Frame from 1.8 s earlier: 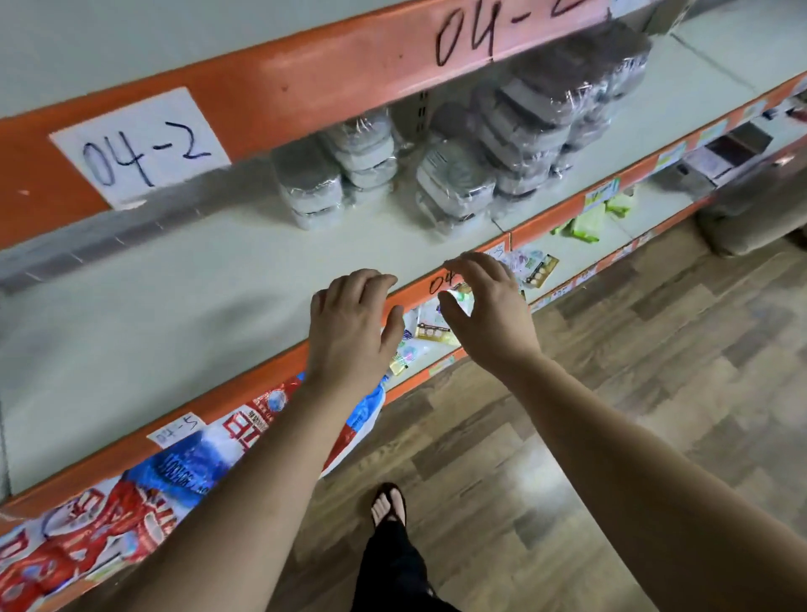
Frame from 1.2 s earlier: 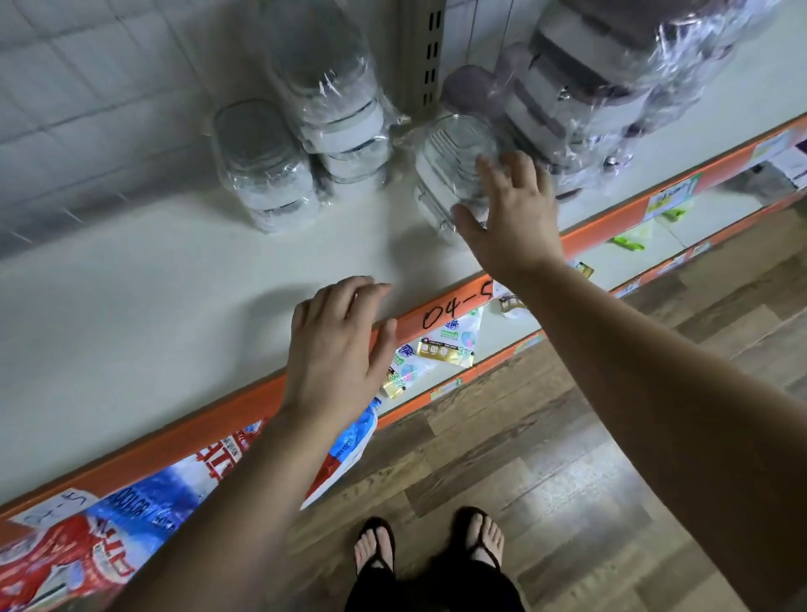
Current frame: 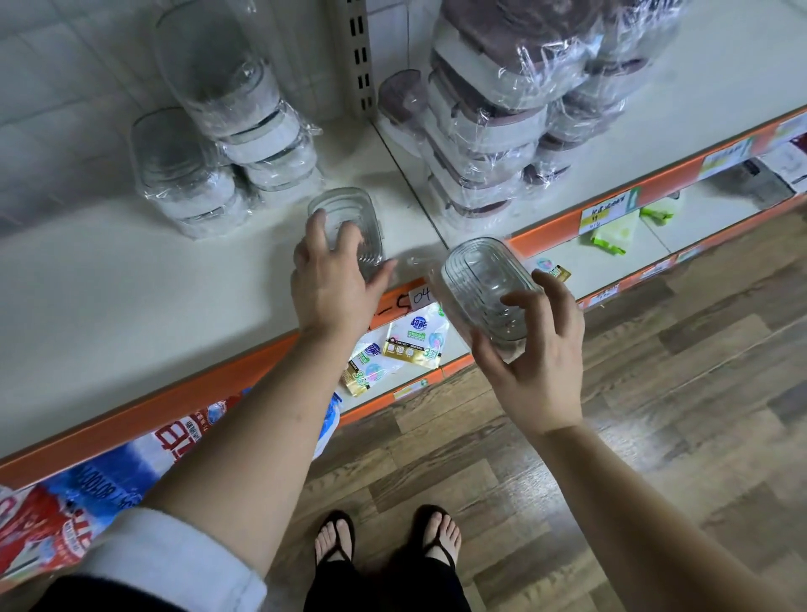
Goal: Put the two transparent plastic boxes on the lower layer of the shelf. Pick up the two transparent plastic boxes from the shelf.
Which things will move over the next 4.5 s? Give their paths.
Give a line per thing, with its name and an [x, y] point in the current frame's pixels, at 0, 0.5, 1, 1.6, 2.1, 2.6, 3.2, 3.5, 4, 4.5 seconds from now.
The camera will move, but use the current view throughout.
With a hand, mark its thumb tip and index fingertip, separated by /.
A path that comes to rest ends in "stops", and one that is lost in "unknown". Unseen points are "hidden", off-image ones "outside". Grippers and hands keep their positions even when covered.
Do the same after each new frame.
clear plastic box with grey lid: [487, 290] [469, 281] hidden hidden hidden hidden hidden hidden hidden hidden
clear plastic box with grey lid: [347, 230] [330, 253] [170, 381] hidden hidden hidden hidden hidden hidden hidden
left hand: [387, 264]/[354, 251] [352, 294]/[313, 253] [174, 518]/[53, 377] unknown
right hand: [480, 328]/[503, 304] [465, 328]/[491, 294] [469, 482]/[520, 361] unknown

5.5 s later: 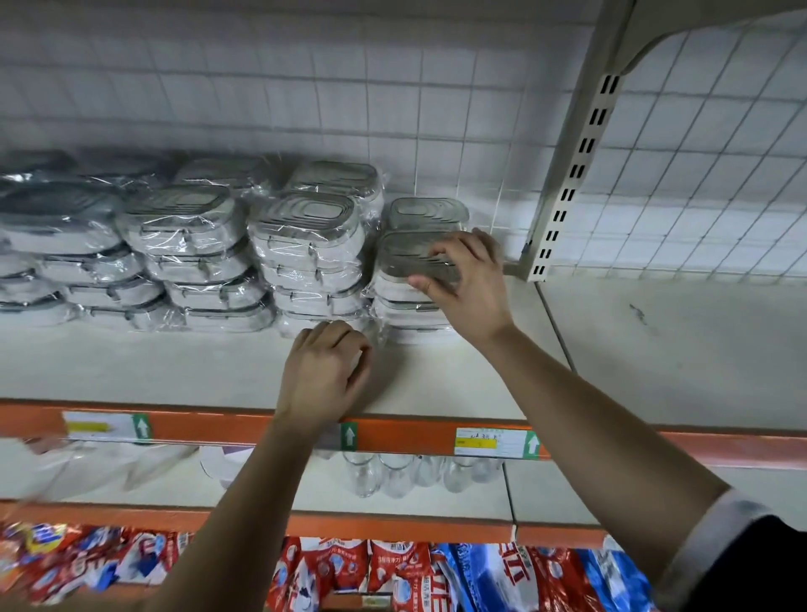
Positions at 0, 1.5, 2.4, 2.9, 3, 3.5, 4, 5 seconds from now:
clear plastic box with grey lid: hidden hidden hidden outside outside [803, 390] outside outside
clear plastic box with grey lid: hidden hidden [771, 423] [771, 423] [771, 423] [771, 423] [747, 409] outside
left hand: [361, 351]/[359, 357] [803, 517]/[769, 498] outside [772, 487]/[755, 455] [768, 479]/[753, 448] [764, 451]/[754, 423] [752, 426]/[732, 412] outside
right hand: [410, 275]/[430, 257] outside outside [805, 437]/outside [798, 420]/outside [777, 400]/[798, 386] outside outside

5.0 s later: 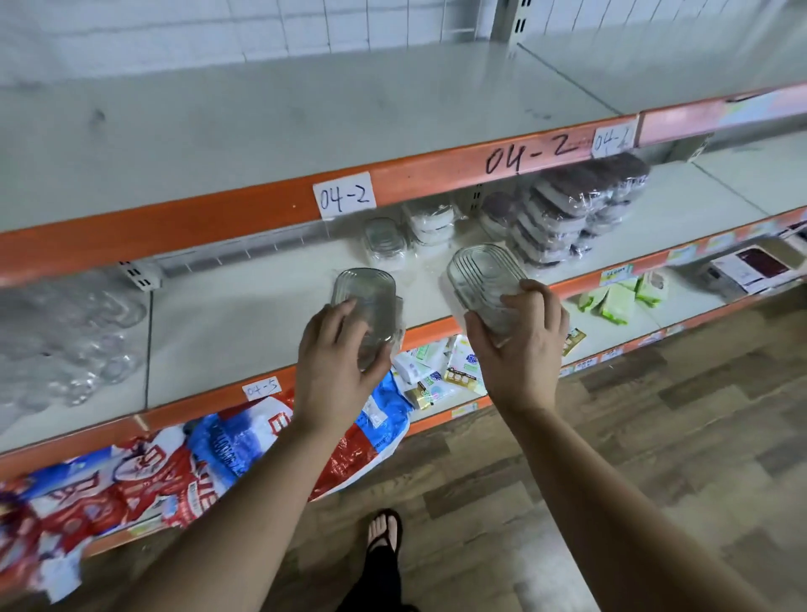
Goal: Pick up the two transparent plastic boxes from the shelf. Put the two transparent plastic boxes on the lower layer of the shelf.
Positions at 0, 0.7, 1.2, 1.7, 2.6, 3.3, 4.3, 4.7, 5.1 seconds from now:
clear plastic box with grey lid: [489, 288] [295, 148] [70, 151] [36, 139] [1, 141] outside outside outside outside
clear plastic box with grey lid: [367, 309] outside outside outside outside outside outside stops
left hand: [384, 340]/[364, 335] [47, 230]/[28, 216] outside outside outside outside outside outside outside
right hand: [474, 313]/[503, 303] [291, 191]/[328, 154] [65, 188]/[79, 147] [4, 163]/[33, 131] outside outside outside outside outside

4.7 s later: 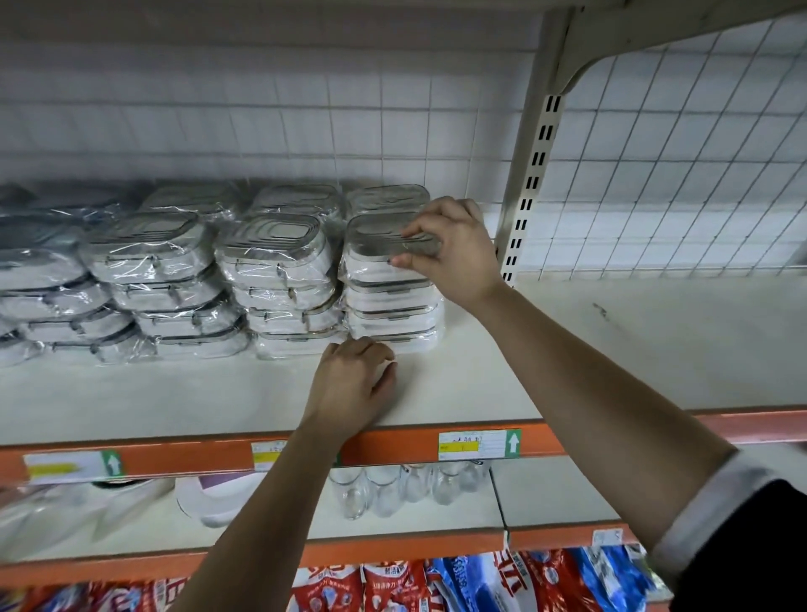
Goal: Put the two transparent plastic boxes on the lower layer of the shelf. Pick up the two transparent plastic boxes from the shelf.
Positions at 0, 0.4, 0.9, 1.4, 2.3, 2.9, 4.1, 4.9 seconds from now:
clear plastic box with grey lid: hidden hidden hidden hidden [782, 404] [782, 404] outside outside
clear plastic box with grey lid: hidden hidden hidden hidden [691, 410] [691, 410] [702, 434] outside
left hand: [389, 365]/[387, 366] [390, 369]/[388, 372] [494, 396]/[482, 398] outside/[771, 515] [793, 503]/[761, 481] [737, 467]/[708, 440] [725, 453]/[697, 444] outside
right hand: [389, 262]/[402, 238] [397, 259]/[403, 233] [572, 345]/[567, 330] outside outside [755, 411]/[762, 384] [796, 442]/[805, 438] outside

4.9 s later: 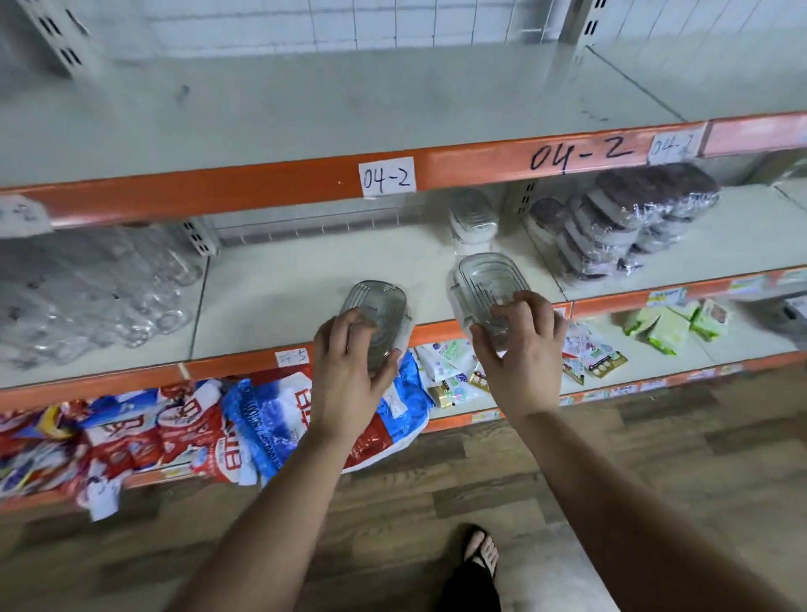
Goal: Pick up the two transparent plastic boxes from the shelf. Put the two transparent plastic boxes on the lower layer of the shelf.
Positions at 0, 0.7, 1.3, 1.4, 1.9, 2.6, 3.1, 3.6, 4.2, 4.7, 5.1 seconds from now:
clear plastic box with grey lid: [492, 293] [248, 171] [170, 107] [158, 100] [130, 92] [129, 92] [15, 29] outside outside stops
clear plastic box with grey lid: [377, 321] [34, 234] outside [5, 129] outside outside [0, 91] stops
left hand: [394, 350]/[372, 334] [45, 296]/[12, 256] outside outside outside [14, 88]/outside outside outside outside [47, 143]/[66, 150] [338, 258]/[341, 249]
right hand: [479, 325]/[498, 318] [288, 232]/[323, 201] [217, 143]/[204, 121] [205, 133]/[197, 118] [136, 127]/[161, 99] [108, 108]/[161, 103] outside/[44, 36] outside outside [168, 101]/[189, 84] [432, 202]/[437, 197]

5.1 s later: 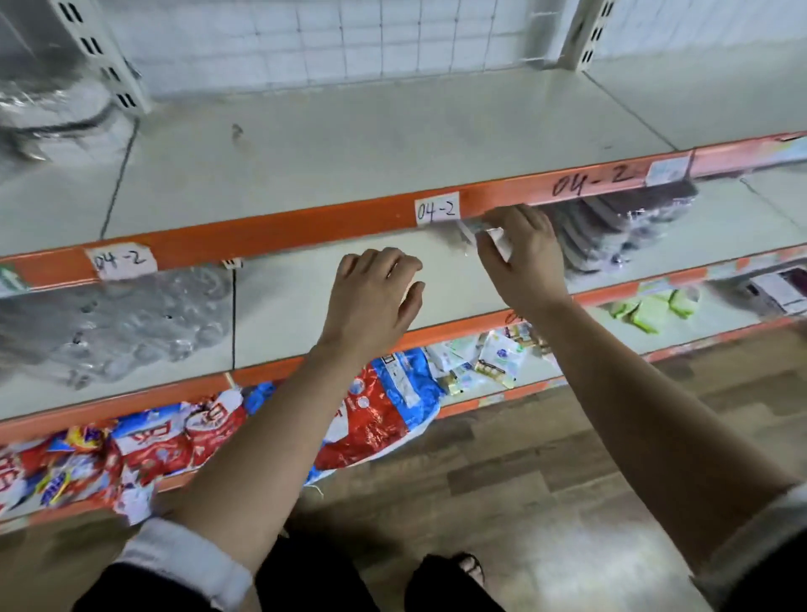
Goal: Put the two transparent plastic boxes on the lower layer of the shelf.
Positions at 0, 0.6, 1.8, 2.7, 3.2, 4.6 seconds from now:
clear plastic box with grey lid: hidden [495, 223] [497, 220] [529, 246] [538, 265] [474, 155]
clear plastic box with grey lid: hidden [485, 244] [485, 244] [480, 255] [483, 280] [378, 173]
left hand: [414, 284]/[410, 274] [467, 299]/[459, 290] [491, 279]/[484, 270] [482, 272]/[466, 267] [485, 301]/[464, 294] [384, 214]/[342, 195]
right hand: [486, 234]/[486, 227] [509, 282]/[511, 271] [491, 235]/[504, 223] [521, 263]/[527, 250] [528, 286]/[533, 271] [481, 181]/[480, 147]

